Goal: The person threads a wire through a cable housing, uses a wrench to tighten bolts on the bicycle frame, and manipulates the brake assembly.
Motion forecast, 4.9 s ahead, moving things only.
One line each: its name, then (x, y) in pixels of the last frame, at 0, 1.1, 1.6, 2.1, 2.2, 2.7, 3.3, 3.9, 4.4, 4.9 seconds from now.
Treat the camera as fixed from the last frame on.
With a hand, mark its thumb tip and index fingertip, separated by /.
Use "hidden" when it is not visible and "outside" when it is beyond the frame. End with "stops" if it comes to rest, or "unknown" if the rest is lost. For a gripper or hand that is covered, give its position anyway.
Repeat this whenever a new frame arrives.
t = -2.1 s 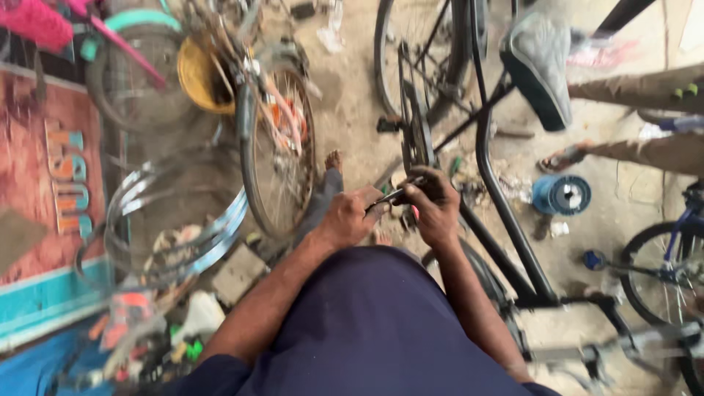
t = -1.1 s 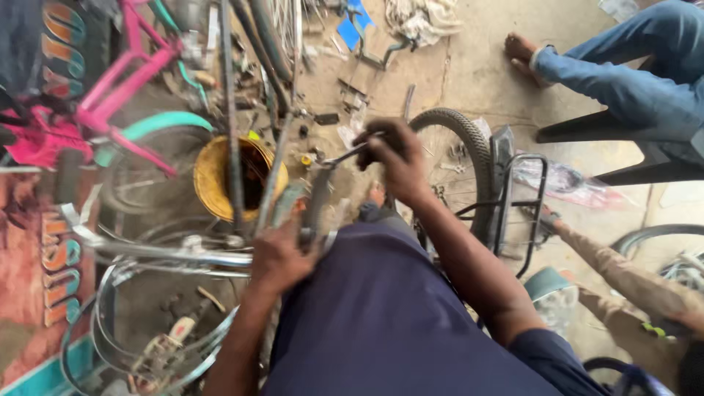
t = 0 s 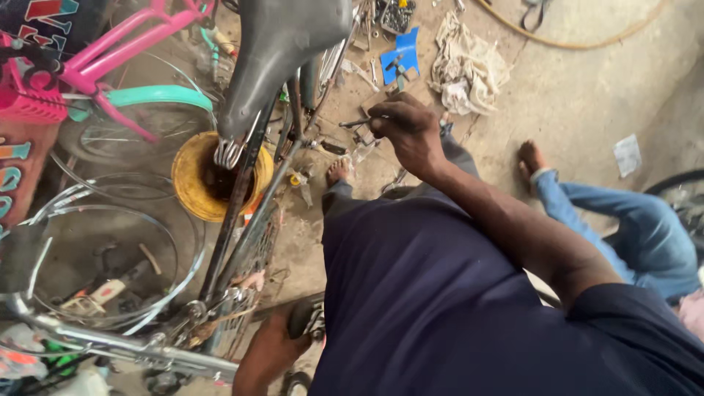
small steel wrench: (363, 121) (499, 41) (542, 23) (501, 41) (489, 52) (486, 75) (483, 70) (481, 71) (474, 73) (474, 74)
old bicycle with chrome handlebar: (242, 198) (267, 179) (283, 135) stops
left hand: (312, 334)/(299, 303) (285, 277)/(279, 291) (463, 84)/(461, 87) (507, 39)/(508, 41) (496, 50)/(496, 53) (492, 75)/(492, 75) (489, 68)/(489, 68) (487, 71)/(488, 69) (481, 72)/(484, 70) (481, 73)/(483, 71)
right hand: (377, 123)/(373, 113) (519, 46)/(515, 36) (572, 12)/(564, 9) (520, 50)/(516, 48) (506, 56)/(502, 55) (412, 14)/(408, 10) (416, 9)/(411, 8) (405, 56)/(402, 49) (401, 49)/(396, 39) (411, 57)/(396, 51)

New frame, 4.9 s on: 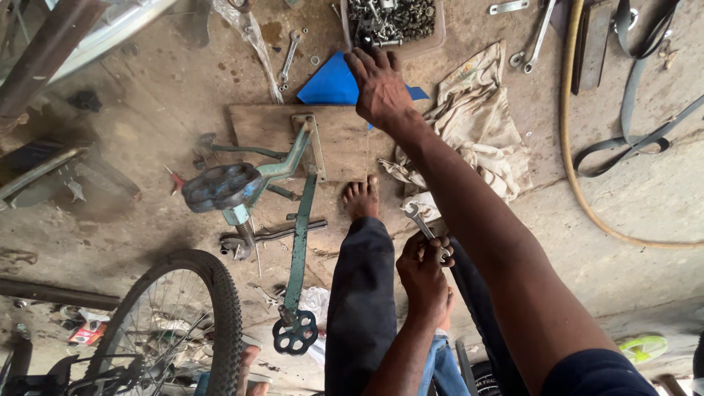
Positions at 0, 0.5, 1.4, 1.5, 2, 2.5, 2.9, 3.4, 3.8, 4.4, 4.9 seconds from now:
small steel wrench: (427, 231) (424, 233) (421, 237) (421, 238) (428, 274) outside outside outside outside outside outside
black bicycle with rear rack: (160, 341) (160, 341) (160, 341) (160, 341) (160, 341) (160, 341) (160, 341) (160, 341) (184, 327) (166, 362) (165, 395)
plastic tub of nuts and bolts: (393, 20) (390, 25) (433, 21) (431, 18) (400, 10) (400, 10) (400, 10) (400, 10) (400, 10) (400, 10) hidden
left hand: (436, 242)/(441, 240) (433, 243)/(437, 240) (433, 250)/(438, 248) (432, 248)/(438, 247) (440, 282)/(432, 279) outside outside outside outside outside outside
right hand: (367, 87)/(349, 52) (415, 42)/(407, 14) (374, 26)/(368, 17) (376, 27)/(369, 9) (481, 252)/(484, 244) outside outside outside outside outside outside

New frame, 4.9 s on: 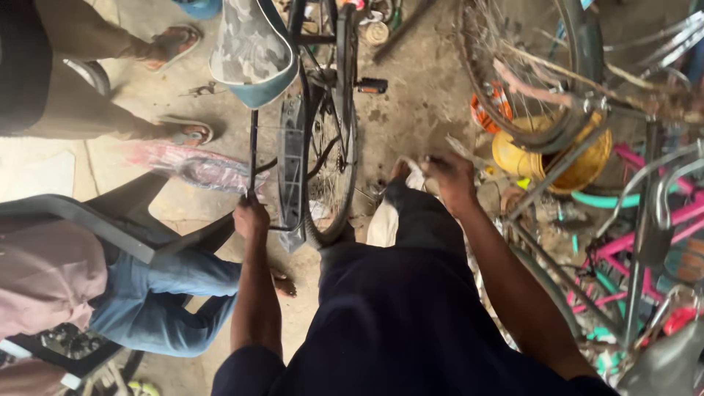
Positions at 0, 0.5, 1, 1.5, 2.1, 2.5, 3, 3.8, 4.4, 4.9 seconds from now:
small steel wrench: (244, 198) (263, 200) (285, 179) (299, 124) outside outside outside outside outside outside
black bicycle with rear rack: (308, 77) (293, 64) (306, 35) (311, 16) outside stops
small cable clamp bolt: (424, 163) (452, 2) hidden hidden hidden hidden hidden hidden outside outside
left hand: (248, 192)/(250, 200) (267, 196)/(261, 200) (285, 167)/(289, 183) (295, 106)/(299, 118) outside outside outside outside outside outside
right hand: (425, 164)/(424, 157) (451, 12)/outside outside outside outside outside outside outside outside outside

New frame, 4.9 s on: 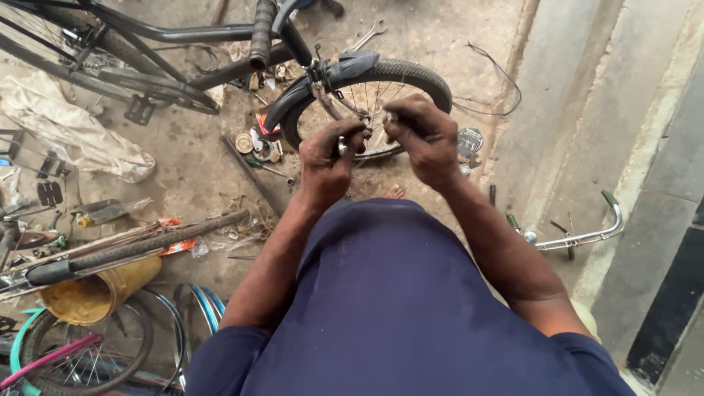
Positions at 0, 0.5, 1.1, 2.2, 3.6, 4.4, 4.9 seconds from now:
small steel wrench: (342, 145) (344, 159) (350, 164) (330, 154) (329, 154) (330, 151) (330, 137)
silver brake wire: (357, 110) (369, 115) (363, 113) (357, 132) (356, 130) (349, 127) (389, 117)
small cable clamp bolt: (391, 117) (391, 121) (372, 138) (368, 115) (362, 123) (337, 130) hidden
left hand: (360, 133)/(362, 122) (357, 147)/(362, 134) (349, 156)/(360, 143) (343, 143)/(345, 133) (335, 145)/(342, 128) (339, 143)/(335, 128) (347, 116)/(334, 98)
right hand: (388, 122)/(390, 106) (392, 130)/(390, 113) (375, 138)/(373, 130) (377, 119)/(365, 100) (369, 125)/(360, 110) (343, 132)/(339, 121) (349, 117)/(343, 108)

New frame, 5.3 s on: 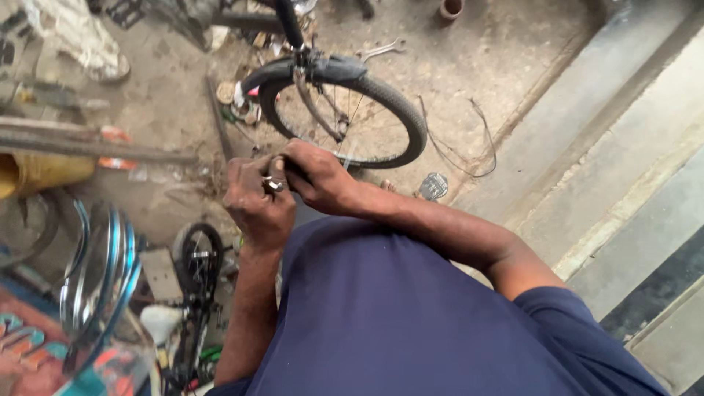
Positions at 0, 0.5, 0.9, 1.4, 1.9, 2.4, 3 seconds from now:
small steel wrench: (272, 186) (274, 164) (275, 153) (300, 176) (321, 171) (337, 162) (334, 161)
silver brake wire: (350, 137) (257, 190) (378, 4) (317, 46) (321, 37) (331, 41) (327, 41)
left hand: (276, 157)/(270, 157) (202, 184)/(202, 183) (283, 140)/(287, 138) (300, 160)/(309, 180) (318, 151)/(331, 174) (332, 143)/(337, 159) (331, 143)/(338, 161)
right hand: (283, 173)/(280, 164) (360, 95)/(343, 98) (325, 95)/(311, 99) outside outside outside outside

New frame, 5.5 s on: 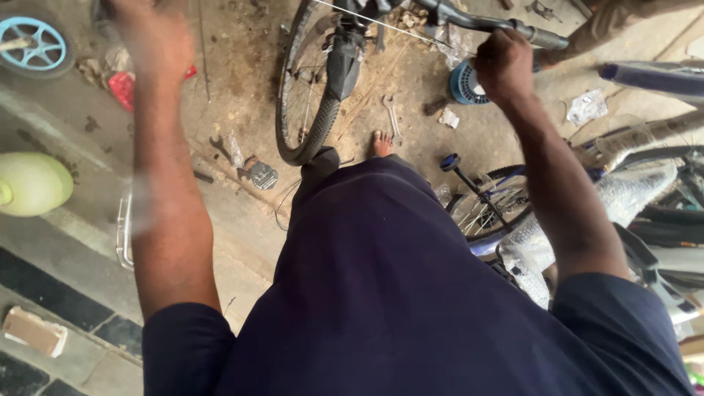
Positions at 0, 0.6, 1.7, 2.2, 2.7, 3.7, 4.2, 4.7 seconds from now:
small steel wrench: hidden outside outside (197, 77) (199, 142) (187, 197) (178, 168) (9, 30)
silver brake wire: (380, 22) (348, 6) (336, 17) (414, 49) hidden hidden hidden hidden
black cable housing: (205, 61) (205, 61) (205, 61) (205, 61) (206, 67) (207, 75) (124, 51) outside
left hand: outside outside outside (221, 79)/(214, 78) (200, 142)/(198, 147) (191, 191)/(188, 192) (181, 162)/(178, 157) (13, 15)/(36, 23)
right hand: (479, 55)/(482, 46) (473, 60)/(475, 42) (476, 54)/(477, 46) (484, 54)/(483, 52) (391, 127)/(398, 117) (237, 106)/(235, 101) (199, 125)/(196, 128) (1, 35)/outside

